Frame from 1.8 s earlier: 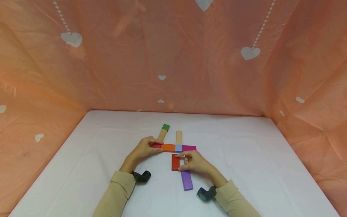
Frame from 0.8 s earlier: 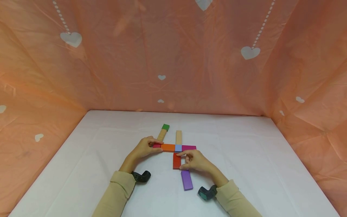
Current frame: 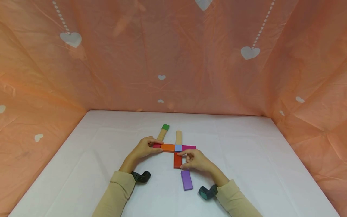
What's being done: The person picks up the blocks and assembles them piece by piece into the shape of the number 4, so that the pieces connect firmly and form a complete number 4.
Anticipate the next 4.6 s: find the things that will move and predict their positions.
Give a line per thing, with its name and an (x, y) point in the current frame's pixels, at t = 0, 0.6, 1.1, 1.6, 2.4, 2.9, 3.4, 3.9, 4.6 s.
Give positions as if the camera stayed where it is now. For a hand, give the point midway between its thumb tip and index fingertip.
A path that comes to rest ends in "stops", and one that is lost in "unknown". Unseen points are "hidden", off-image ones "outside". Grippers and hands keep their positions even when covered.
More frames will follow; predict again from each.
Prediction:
right hand: (177, 162) (177, 162) (177, 162) (178, 161) (177, 161) (177, 161) (180, 164) (183, 169) (186, 176)

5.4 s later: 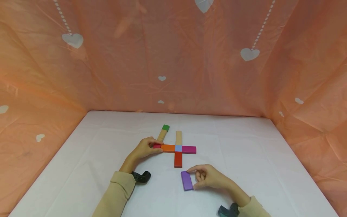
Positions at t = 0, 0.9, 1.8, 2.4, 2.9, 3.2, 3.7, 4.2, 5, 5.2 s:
purple rectangular block: (187, 181) (186, 180) (183, 180) (181, 179) (180, 179) (179, 178) stops
right hand: (188, 181) (187, 180) (185, 180) (182, 180) (181, 180) stops

